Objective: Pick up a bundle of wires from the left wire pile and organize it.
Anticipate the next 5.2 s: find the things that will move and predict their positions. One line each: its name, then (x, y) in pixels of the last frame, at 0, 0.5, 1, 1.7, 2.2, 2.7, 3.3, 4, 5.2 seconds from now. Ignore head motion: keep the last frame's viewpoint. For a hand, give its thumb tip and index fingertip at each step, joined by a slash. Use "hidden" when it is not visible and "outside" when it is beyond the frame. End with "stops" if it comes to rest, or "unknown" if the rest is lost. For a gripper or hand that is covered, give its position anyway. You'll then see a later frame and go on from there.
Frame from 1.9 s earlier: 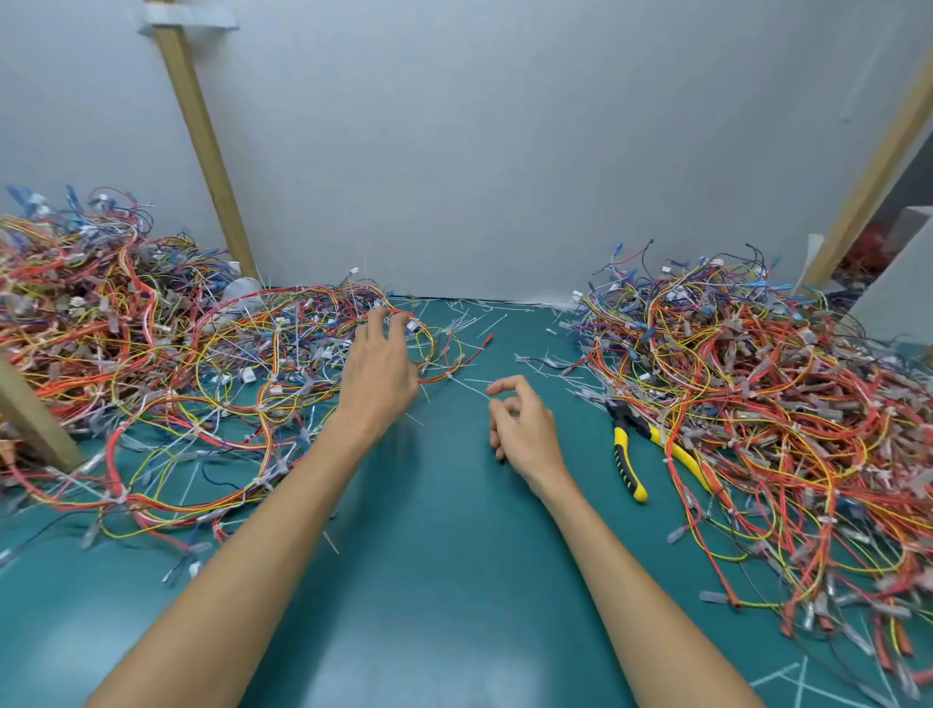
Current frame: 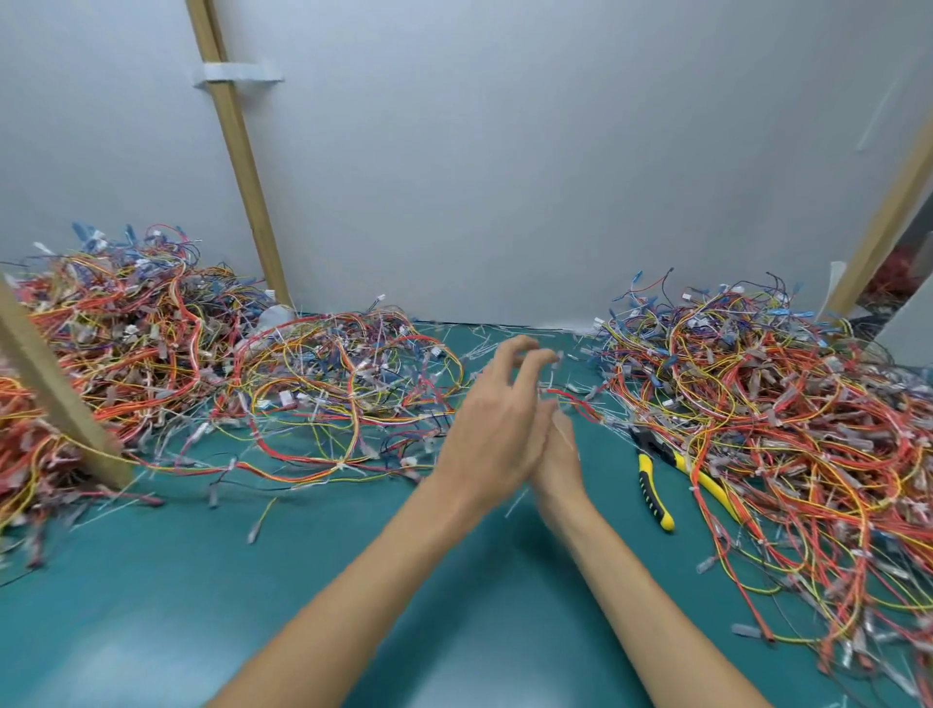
red and yellow wire bundle with zip ties and blue connectors: (488, 409) (479, 350) (470, 391) (535, 436) (547, 454) (572, 426) (542, 410) (537, 413) (478, 485)
looped orange wire harness with long yellow lead: (299, 470) (299, 470) (288, 434) (301, 418) (300, 473) (272, 440) (230, 366) (250, 437) (259, 478)
left hand: (545, 401)/(552, 366) (414, 456)/(432, 433) (359, 438)/(347, 429) (335, 404)/(334, 393) (283, 445)/(269, 476) (394, 433)/(390, 459) (268, 310)/(295, 315) (335, 414)/(320, 377) (476, 428)/(485, 432)
right hand: (521, 422)/(520, 402) (509, 322)/(496, 334) (559, 336)/(538, 349) (546, 335)/(538, 352) (552, 369)/(549, 384) (446, 424)/(444, 412) (514, 376)/(504, 384) (529, 331)/(518, 333) (510, 434)/(494, 422)

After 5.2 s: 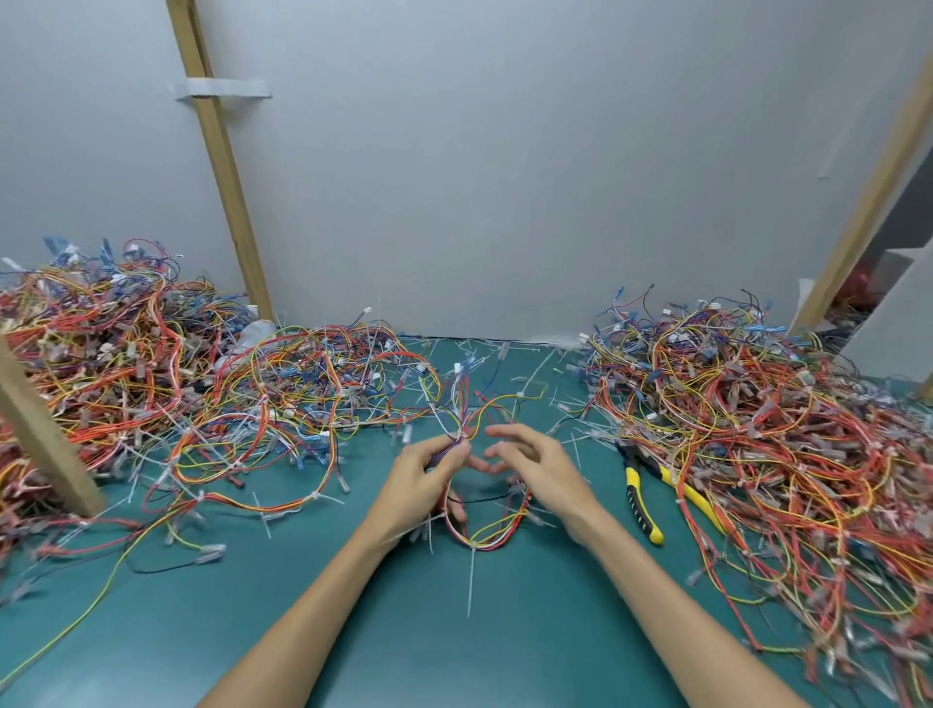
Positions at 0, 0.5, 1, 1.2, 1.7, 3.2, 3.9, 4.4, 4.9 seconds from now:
red and yellow wire bundle with zip ties and blue connectors: (469, 504) (465, 508) (475, 520) (469, 513) (459, 384) (468, 515) (469, 525) (494, 488) (525, 462)
left hand: (467, 446)/(477, 450) (473, 453)/(482, 469) (481, 455)/(490, 476) (465, 438)/(485, 443) (444, 237)/(460, 227) (460, 422)/(470, 394) (457, 414)/(467, 393) (458, 355)/(498, 392) (426, 409)/(429, 418)
right hand: (501, 451)/(485, 439) (493, 466)/(480, 453) (500, 464)/(490, 467) (502, 468)/(492, 458) (495, 484)/(482, 477) (546, 500)/(525, 496) (505, 529)/(509, 493) (512, 506)/(517, 510) (538, 476)/(539, 480)

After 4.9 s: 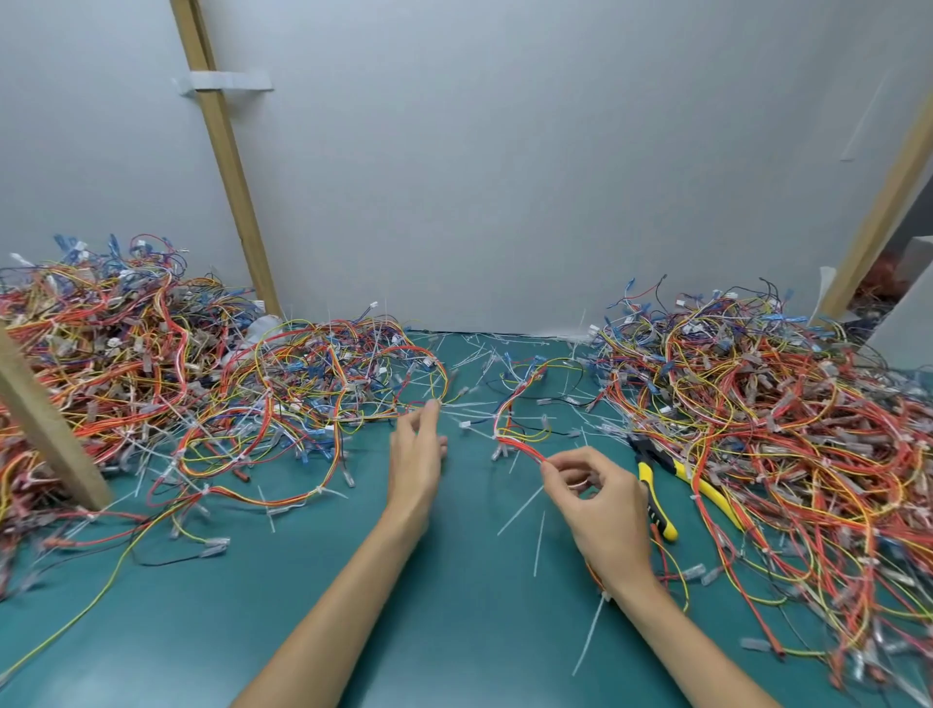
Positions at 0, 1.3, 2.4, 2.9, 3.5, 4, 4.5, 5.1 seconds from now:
red and yellow wire bundle with zip ties and blue connectors: (532, 455) (499, 498) (502, 492) (521, 478) (559, 475) (553, 473) (551, 480) (519, 499)
left hand: (432, 402)/(434, 411) (452, 408)/(498, 418) (451, 406)/(492, 411) (443, 401)/(498, 416) (504, 436)/(562, 516) (489, 429)/(530, 497) (498, 441)/(536, 483) (498, 405)/(531, 418)
right hand: (545, 469)/(546, 473) (500, 522)/(489, 501) (499, 506)/(532, 507) (512, 482)/(527, 501) (568, 449)/(569, 465) (567, 452)/(564, 471) (556, 454)/(556, 478) (508, 503)/(527, 512)

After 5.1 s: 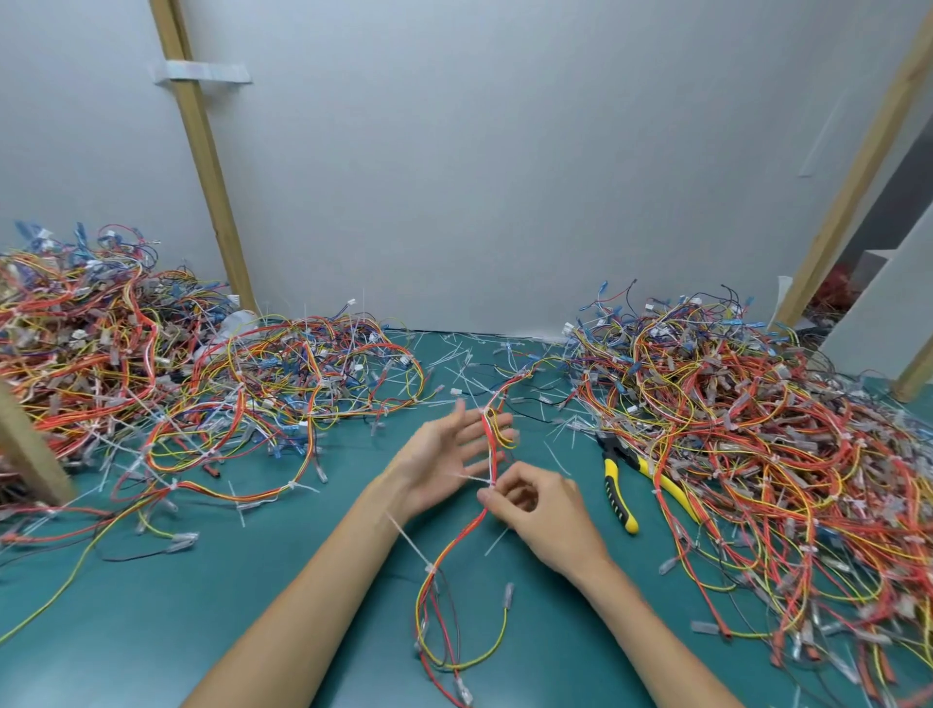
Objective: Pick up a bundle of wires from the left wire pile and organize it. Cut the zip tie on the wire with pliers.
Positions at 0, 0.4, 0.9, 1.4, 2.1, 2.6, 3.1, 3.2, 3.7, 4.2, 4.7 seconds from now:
red and yellow wire bundle with zip ties and blue connectors: (488, 493) (468, 494) (479, 501) (423, 463) (408, 452) (416, 464) (416, 460) stops
yellow and black cutting pliers: (628, 467) (628, 467) (628, 467) (628, 467) (628, 467) (628, 467) (628, 467) (628, 467) (623, 469) (570, 460) (565, 414)
left hand: (470, 402)/(503, 416) (487, 431)/(485, 405) (480, 513)/(494, 466) (363, 431)/(403, 393) (442, 407)/(443, 406) (461, 428)/(471, 429) (458, 426)/(460, 432) (451, 420)/(453, 423) (452, 425)/(455, 424) (453, 424)/(456, 426) (453, 429)/(456, 431)
right hand: (477, 497)/(496, 506) (545, 401)/(525, 408) (507, 383)/(506, 359) (492, 377)/(503, 325) (478, 384)/(490, 371) (477, 408)/(475, 388) (472, 406)/(457, 418) (472, 420)/(456, 431) (582, 451)/(621, 467) (555, 453)/(576, 469) (582, 413)/(567, 411)

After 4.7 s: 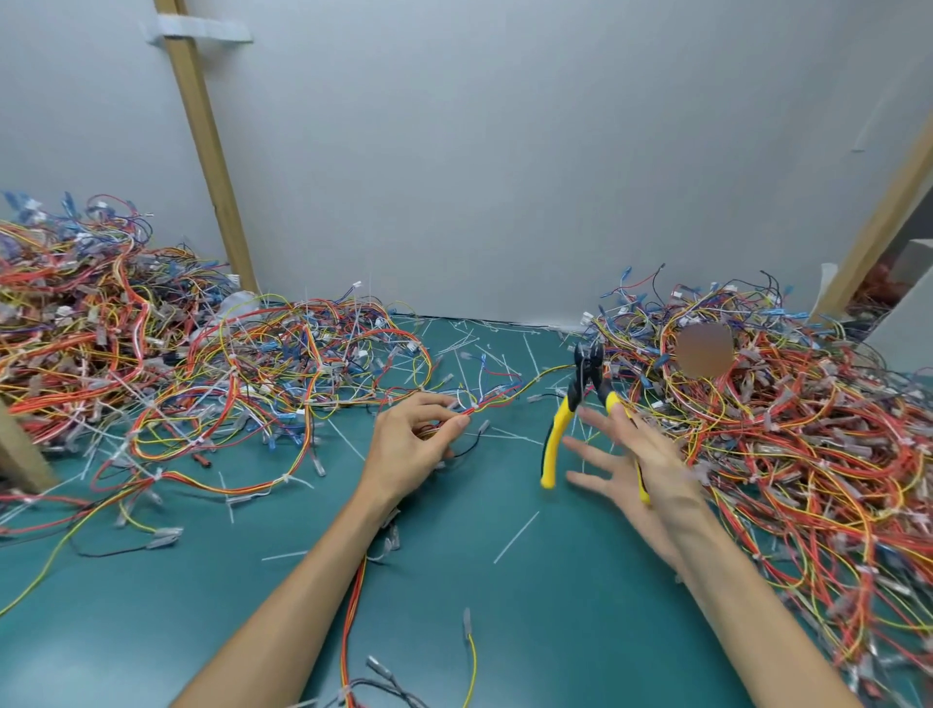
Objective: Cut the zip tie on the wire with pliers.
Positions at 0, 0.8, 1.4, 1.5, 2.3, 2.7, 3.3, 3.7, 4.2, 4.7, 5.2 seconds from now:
red and yellow wire bundle with zip ties and blue connectors: (415, 453) (400, 446) (395, 439) (401, 442) (414, 471) (412, 460) (421, 467) (421, 465) (420, 460) (424, 469) (425, 467)
yellow and black cutting pliers: (589, 409) (603, 431) (660, 432) (665, 417) (558, 459) (595, 443) (555, 455) (549, 459) stops
left hand: (462, 421)/(466, 425) (436, 399)/(442, 405) (425, 391)/(431, 393) (439, 402)/(446, 405) (477, 440)/(472, 451) (468, 432)/(466, 442) (476, 437)/(483, 443) (468, 438)/(489, 435) (493, 433)/(483, 404) (494, 435)/(481, 457) (502, 441)/(487, 458)
right hand: (609, 408)/(591, 405) (599, 421)/(591, 443) (645, 463)/(675, 449) (643, 441)/(684, 422) (560, 495)/(571, 446) (590, 478)/(609, 432) (551, 491)/(567, 445) (543, 487)/(562, 467) (535, 476)/(561, 469) (536, 479)/(557, 465) (538, 487)/(558, 465)

